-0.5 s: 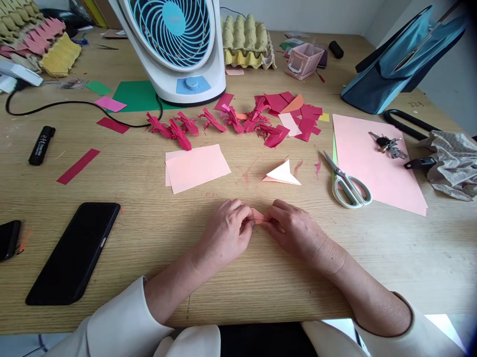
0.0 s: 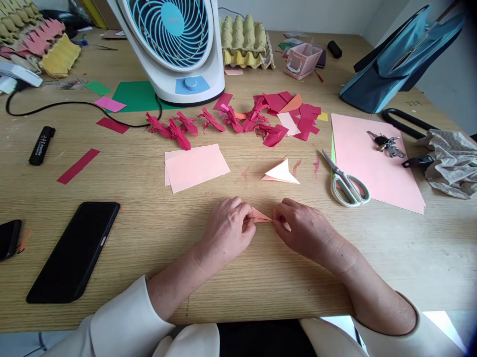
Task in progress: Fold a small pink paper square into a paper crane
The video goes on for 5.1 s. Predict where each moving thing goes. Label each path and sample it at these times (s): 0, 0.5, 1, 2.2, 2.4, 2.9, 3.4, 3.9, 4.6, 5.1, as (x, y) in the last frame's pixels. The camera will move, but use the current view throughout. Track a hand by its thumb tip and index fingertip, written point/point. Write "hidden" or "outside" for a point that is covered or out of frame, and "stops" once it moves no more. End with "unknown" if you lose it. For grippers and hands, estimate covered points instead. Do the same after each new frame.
left hand: (247, 219)/(250, 223) (248, 220)/(255, 220) (247, 219)/(253, 222) (247, 218)/(249, 222) (247, 218)/(248, 221) (244, 216)/(245, 220) (242, 232)/(257, 215) (251, 245)/(257, 217) stops
right hand: (279, 218)/(281, 224) (271, 219)/(269, 226) (271, 220)/(273, 227) (260, 218)/(272, 225) (264, 218)/(271, 224) (269, 218)/(269, 221) (265, 216)/(267, 218) (271, 218)/(271, 220) (278, 234)/(256, 225) (287, 236)/(268, 227)

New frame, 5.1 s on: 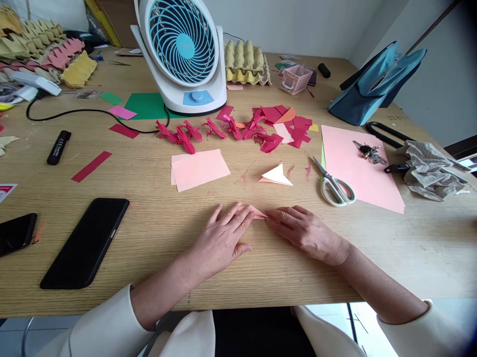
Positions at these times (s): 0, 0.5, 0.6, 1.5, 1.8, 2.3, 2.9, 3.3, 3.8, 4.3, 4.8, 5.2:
small folded pink origami paper: (258, 213) (255, 212) (252, 212) (247, 213) (249, 212) (247, 212) (246, 212) (251, 214) (261, 205) (265, 213) (264, 216) (262, 217)
left hand: (250, 243)/(257, 214) (253, 247)/(257, 215) (253, 247)/(257, 215) (238, 230)/(249, 213) (240, 233)/(249, 218) (240, 238)/(246, 218) (236, 236)/(247, 219) (250, 213)/(245, 212) (259, 212)/(254, 215) (268, 219)/(261, 222) (270, 217)/(258, 224) (270, 217)/(261, 222)
right hand: (281, 231)/(264, 223) (273, 227)/(257, 218) (266, 229)/(250, 219) (264, 227)/(253, 222) (262, 228)/(251, 221) (258, 229)/(249, 222) (259, 227)/(248, 220) (265, 223)/(254, 218) (267, 212)/(267, 209) (265, 216)/(270, 220) (265, 217)/(267, 218) (264, 219)/(266, 217)

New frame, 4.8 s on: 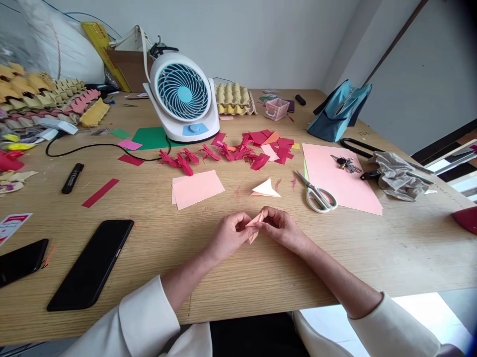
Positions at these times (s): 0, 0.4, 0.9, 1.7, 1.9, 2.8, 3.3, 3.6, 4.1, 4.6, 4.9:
left hand: (261, 226)/(251, 233) (260, 226)/(254, 231) (259, 231)/(249, 237) (256, 220)/(247, 230) (257, 223)/(251, 226) (253, 226)/(248, 230) (247, 219)/(250, 221) (244, 221)/(250, 222) (242, 225)/(249, 229) (245, 232)/(250, 232) (247, 233)/(250, 232)
right hand: (255, 225)/(258, 227) (255, 227)/(258, 226) (258, 223)/(261, 227) (255, 224)/(259, 229) (254, 226)/(259, 231) (258, 222)/(260, 227) (261, 222)/(260, 218) (255, 234)/(249, 227) (252, 236)/(246, 232) (253, 234)/(251, 236) (255, 234)/(253, 237)

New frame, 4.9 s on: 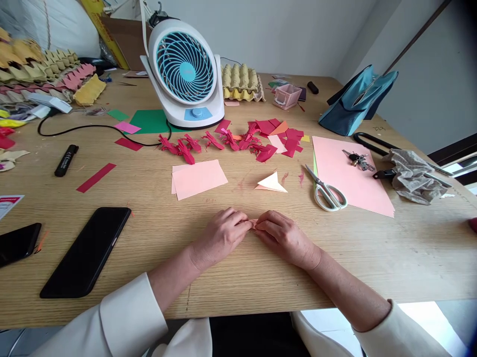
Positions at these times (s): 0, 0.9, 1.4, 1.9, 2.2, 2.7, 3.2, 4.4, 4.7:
left hand: (250, 228)/(253, 227) (251, 226)/(251, 230) (252, 227)/(253, 230) (247, 224)/(248, 228) (245, 222)/(245, 227) (243, 223)/(243, 228) (240, 223)/(241, 226) (241, 240)/(256, 225) (238, 243)/(253, 224)

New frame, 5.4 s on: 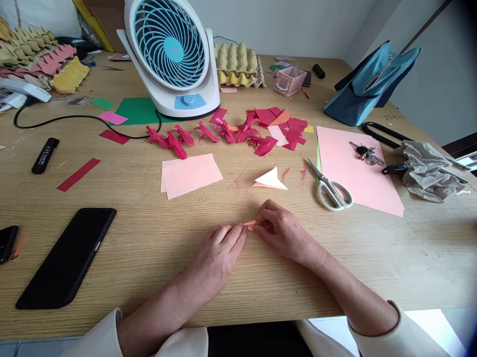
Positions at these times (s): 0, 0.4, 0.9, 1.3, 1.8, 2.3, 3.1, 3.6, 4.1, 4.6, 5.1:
small folded pink origami paper: (250, 225) (249, 226) (250, 225) (251, 226) (253, 228) (260, 214) (239, 217) (243, 214) (247, 214) (246, 208) (246, 205)
left hand: (231, 250)/(248, 228) (236, 248)/(247, 229) (239, 251)/(245, 228) (238, 250)/(247, 229) (238, 245)/(247, 233) (264, 220)/(256, 222) (246, 209)/(241, 209) (246, 204)/(239, 208) (250, 209)/(242, 212) stops
right hand: (259, 226)/(262, 231) (261, 225)/(262, 231) (261, 225)/(263, 229) (263, 220)/(258, 225) (255, 231)/(258, 228) (261, 220)/(269, 217) (238, 216)/(248, 218) (236, 218)/(244, 219) (240, 214)/(251, 221) (236, 218)/(250, 223) (237, 216)/(253, 223)

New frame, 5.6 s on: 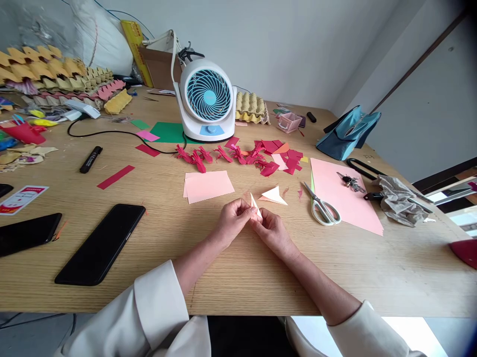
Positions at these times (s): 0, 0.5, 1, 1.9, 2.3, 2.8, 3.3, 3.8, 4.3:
small folded pink origami paper: (256, 210) (255, 213) (258, 215) (259, 216) (258, 216) (259, 218) (259, 218) (258, 218) (258, 223)
left hand: (258, 208)/(252, 215) (259, 208)/(250, 214) (262, 213)/(254, 216) (263, 216)/(256, 220) (263, 215)/(253, 220) (261, 216)/(253, 222) (265, 217)/(255, 226) (259, 221)/(251, 230) (263, 226)/(253, 233)
right hand: (249, 217)/(260, 227) (258, 211)/(258, 217) (261, 212)/(262, 217) (261, 213)/(262, 218) (260, 212)/(262, 218) (260, 212)/(260, 218) (259, 213)/(262, 219) (259, 214)/(262, 218) (263, 213)/(266, 218)

